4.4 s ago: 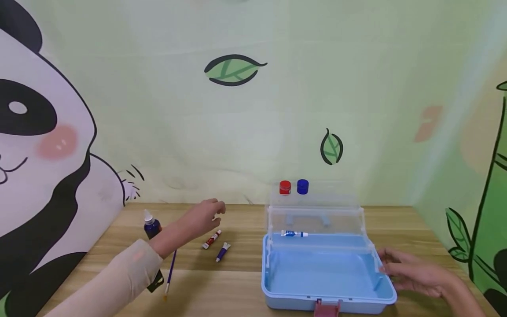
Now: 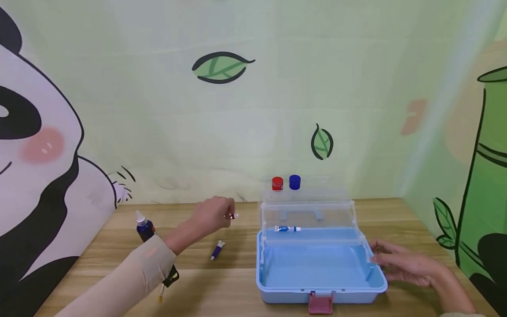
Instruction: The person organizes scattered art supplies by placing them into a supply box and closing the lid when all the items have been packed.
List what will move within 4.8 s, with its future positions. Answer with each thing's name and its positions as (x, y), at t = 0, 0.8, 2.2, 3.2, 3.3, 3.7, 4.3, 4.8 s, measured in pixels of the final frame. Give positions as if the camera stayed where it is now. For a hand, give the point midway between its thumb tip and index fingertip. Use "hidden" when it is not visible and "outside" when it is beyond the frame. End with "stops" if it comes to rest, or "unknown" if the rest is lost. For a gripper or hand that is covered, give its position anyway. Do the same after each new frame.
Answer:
red paint tube: (230, 217) (241, 208) (279, 206) (297, 220) (299, 223) (312, 228) (320, 233) (321, 231)
left hand: (231, 215) (240, 205) (272, 205) (294, 216) (296, 219) (309, 225) (320, 228) (330, 214)

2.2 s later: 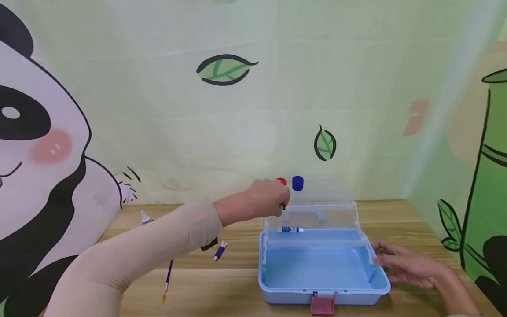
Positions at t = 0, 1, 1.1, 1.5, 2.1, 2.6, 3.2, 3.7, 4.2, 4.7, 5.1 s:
red paint tube: (282, 207) (300, 221) (302, 223) (315, 228) (323, 234) stops
left hand: (275, 206) (296, 217) (298, 220) (312, 226) (323, 229) (333, 215) (280, 200) (237, 204) (224, 214) (221, 230) (220, 236)

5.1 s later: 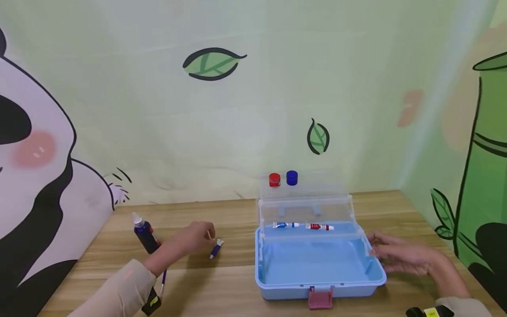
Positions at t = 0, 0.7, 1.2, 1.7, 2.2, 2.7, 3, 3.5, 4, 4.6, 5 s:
purple paint tube: (216, 249) (217, 246) (219, 250) (215, 253) (216, 245) (219, 245) (221, 247) (223, 237) (238, 225) (258, 213) (271, 219)
left hand: (216, 235) (217, 243) (217, 244) (214, 239) (216, 240) (219, 240) (221, 242) (224, 234) (238, 224) (257, 214) (268, 218)

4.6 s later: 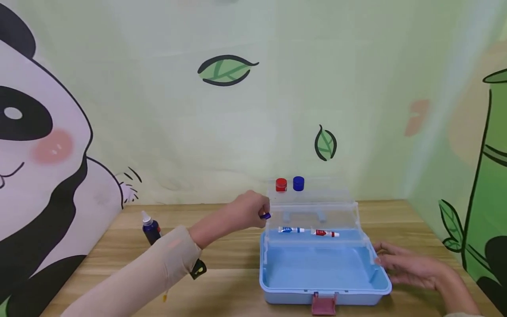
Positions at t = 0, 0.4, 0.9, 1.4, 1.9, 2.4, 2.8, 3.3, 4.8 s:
purple paint tube: (265, 216) (277, 222) (285, 225) (289, 230) (293, 237) (298, 232) stops
thin purple paintbrush: (166, 295) (166, 295) (166, 295) (166, 295) (166, 295) (166, 295) (166, 295) (166, 295) (178, 265)
left hand: (263, 217) (274, 222) (282, 224) (284, 225) (287, 232) (294, 229) (298, 226) (278, 212) (180, 257)

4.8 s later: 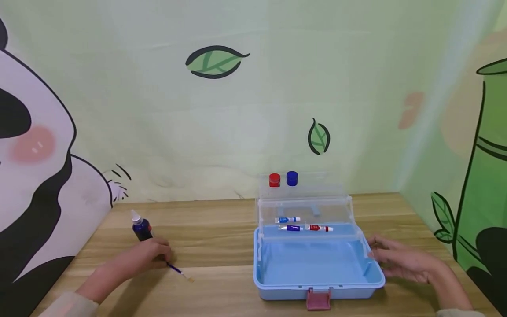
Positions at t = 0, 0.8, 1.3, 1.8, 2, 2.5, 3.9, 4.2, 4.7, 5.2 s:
thin purple paintbrush: (169, 265) (178, 263) (181, 249) (184, 238) (184, 233) (188, 226) (202, 213) (206, 208) (215, 199) (220, 193)
left hand: (173, 256) (177, 254) (179, 243) (182, 233) (185, 230) (189, 223) (201, 211) (205, 207) (212, 198) (217, 192)

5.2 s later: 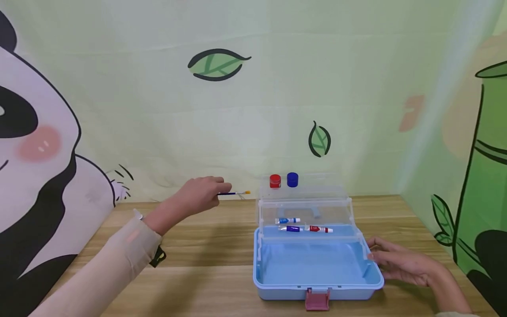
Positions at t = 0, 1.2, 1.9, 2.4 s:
thin purple paintbrush: (221, 194) (252, 179) (282, 182) hidden
left hand: (218, 192) (245, 181) (270, 179) unknown

